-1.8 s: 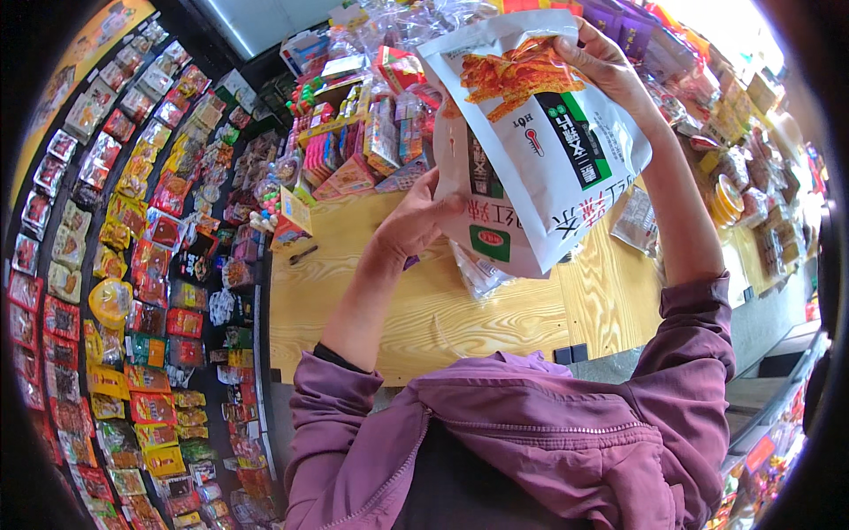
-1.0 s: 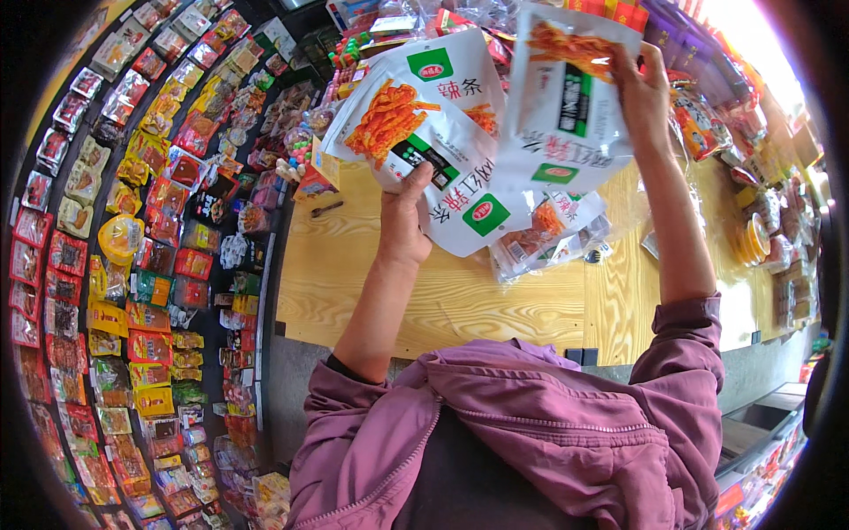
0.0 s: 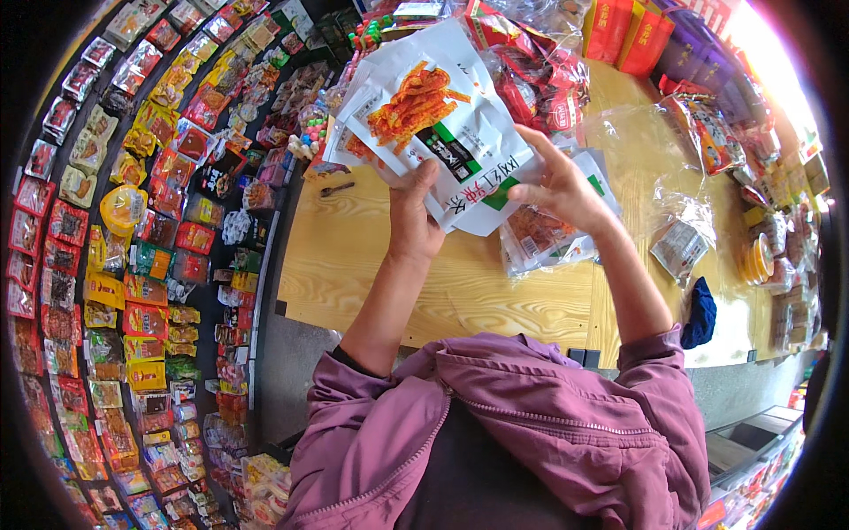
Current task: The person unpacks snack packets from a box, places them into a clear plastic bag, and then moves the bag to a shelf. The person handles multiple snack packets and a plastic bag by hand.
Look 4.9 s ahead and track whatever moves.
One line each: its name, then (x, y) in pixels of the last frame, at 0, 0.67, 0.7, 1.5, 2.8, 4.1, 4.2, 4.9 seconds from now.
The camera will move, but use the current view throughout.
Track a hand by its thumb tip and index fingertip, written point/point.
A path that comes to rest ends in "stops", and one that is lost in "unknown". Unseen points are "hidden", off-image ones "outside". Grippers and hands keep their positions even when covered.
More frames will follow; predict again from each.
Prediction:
stack of white snack packets: (431, 126) (438, 246) (443, 247) (394, 301) (337, 295) (259, 296) (259, 301) (272, 387)
white spicy strip snack packet: (438, 139) hidden hidden hidden hidden (447, 257) (443, 252) (281, 329)
left hand: (432, 165)/(424, 140) (421, 256)/(432, 250) (422, 258)/(431, 254) (386, 292)/(386, 282) (324, 287)/(323, 265) (222, 301)/(238, 278) (226, 308)/(239, 291) (260, 384)/(250, 372)
right hand: (509, 188)/(511, 123) (480, 278)/(482, 263) (484, 276)/(486, 259) (451, 271)/(458, 247) (460, 225)/(484, 207) (466, 275)/(486, 254) (468, 263)/(481, 249) (264, 326)/(268, 326)

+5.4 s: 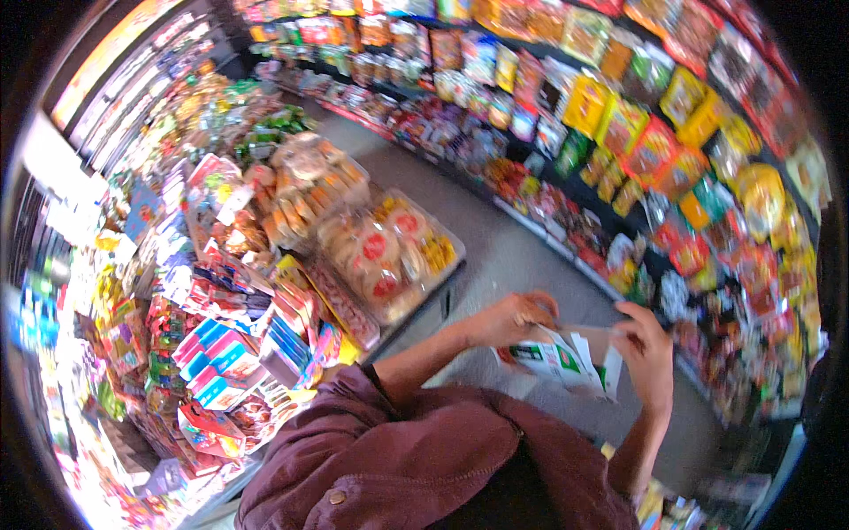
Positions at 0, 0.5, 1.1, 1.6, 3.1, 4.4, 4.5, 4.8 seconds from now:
stack of white snack packets: (554, 360) (573, 221) (547, 142) (456, 73) (292, 47) (252, 41) (246, 42) (241, 44)
left hand: (546, 342)/(552, 332) (552, 207)/(555, 201) (529, 131)/(527, 128) (438, 63)/(437, 62) (284, 48)/(285, 49) (249, 43)/(250, 44) (242, 43)/(243, 43) (236, 45)/(237, 45)
right hand: (614, 340)/(622, 308) (600, 222)/(598, 205) (552, 128)/(545, 127) (471, 58)/(465, 56) (319, 50)/(318, 54) (258, 31)/(256, 40) (252, 34)/(250, 41) (246, 38)/(246, 40)

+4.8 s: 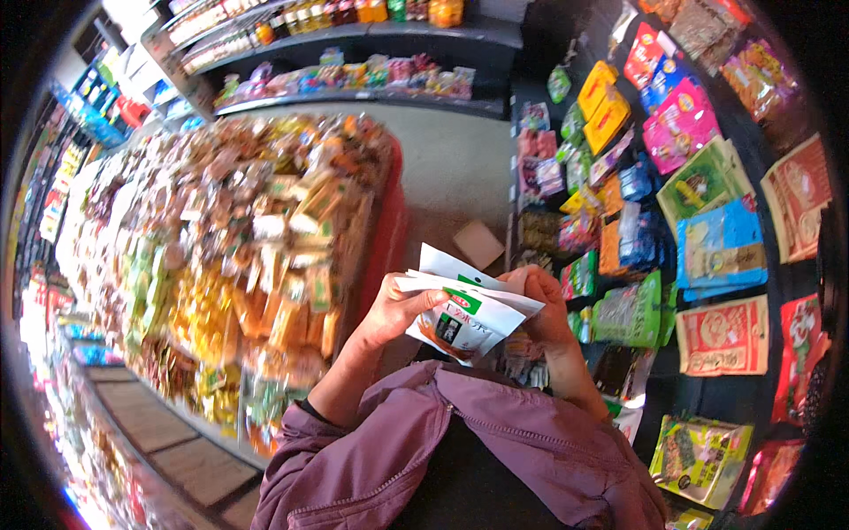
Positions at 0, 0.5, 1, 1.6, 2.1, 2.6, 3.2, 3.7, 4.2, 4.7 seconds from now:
stack of white snack packets: (459, 315) (525, 140) (516, 58) (520, 10) (542, 13) (546, 35) (533, 33) (532, 29) (535, 28) (540, 30)
white spicy strip snack packet: hidden hidden hidden hidden hidden (564, 47) (582, 58) (582, 49) (585, 58) (600, 39)
left hand: (441, 295)/(447, 293) (511, 125)/(516, 124) (509, 47)/(512, 48) (515, 8)/(519, 10) (539, 10)/(542, 13) (548, 32)/(555, 35) (533, 27)/(534, 30) (532, 24)/(534, 27) (534, 22)/(537, 26) (542, 26)/(545, 28)
right hand: (525, 276)/(510, 287) (571, 131)/(559, 129) (539, 50)/(535, 50) (539, 8)/(539, 6) (557, 12)/(557, 13) (571, 64)/(572, 67) (590, 75)/(593, 72) (591, 63)/(593, 64) (605, 70)/(605, 73) (579, 52)/(584, 58)

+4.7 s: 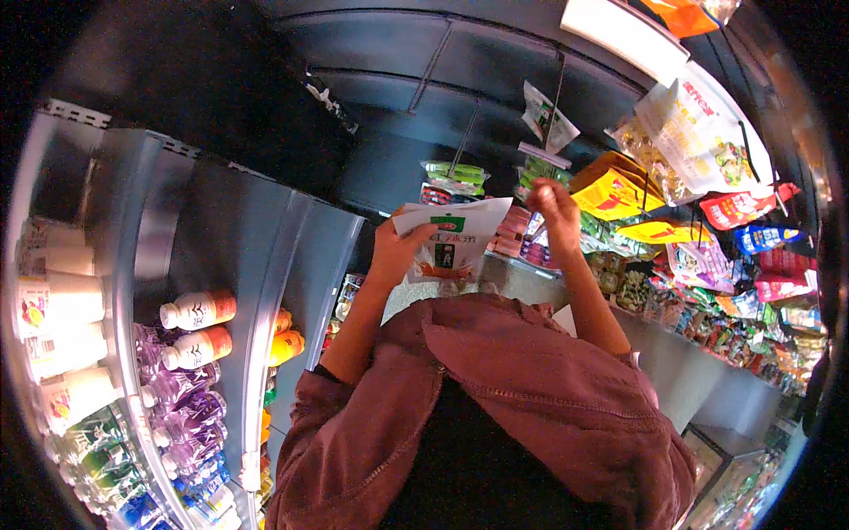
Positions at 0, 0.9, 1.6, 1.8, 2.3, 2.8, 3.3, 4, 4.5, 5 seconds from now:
stack of white snack packets: (448, 241) (491, 258) (468, 236) (440, 227) (417, 232) (418, 234) (415, 236) (417, 239) (418, 239) (461, 244)
white spicy strip snack packet: hidden hidden hidden (511, 216) (528, 177) (520, 178) (512, 175) (512, 164) (519, 172) (530, 184)
left hand: (432, 228)/(429, 216) (478, 242)/(483, 236) (442, 221)/(448, 214) (412, 214)/(417, 206) (386, 224)/(386, 214) (387, 227)/(386, 219) (389, 228)/(391, 218) (392, 229)/(395, 219) (393, 229)/(395, 219) (444, 238)/(449, 231)
right hand: (541, 187)/(540, 175) (522, 244)/(518, 240) (519, 221)/(514, 214) (526, 206)/(525, 201) (546, 173)/(546, 164) (543, 163)/(543, 154) (542, 162)/(542, 153) (541, 157)/(542, 148) (544, 158)/(545, 150) (551, 178)/(551, 175)

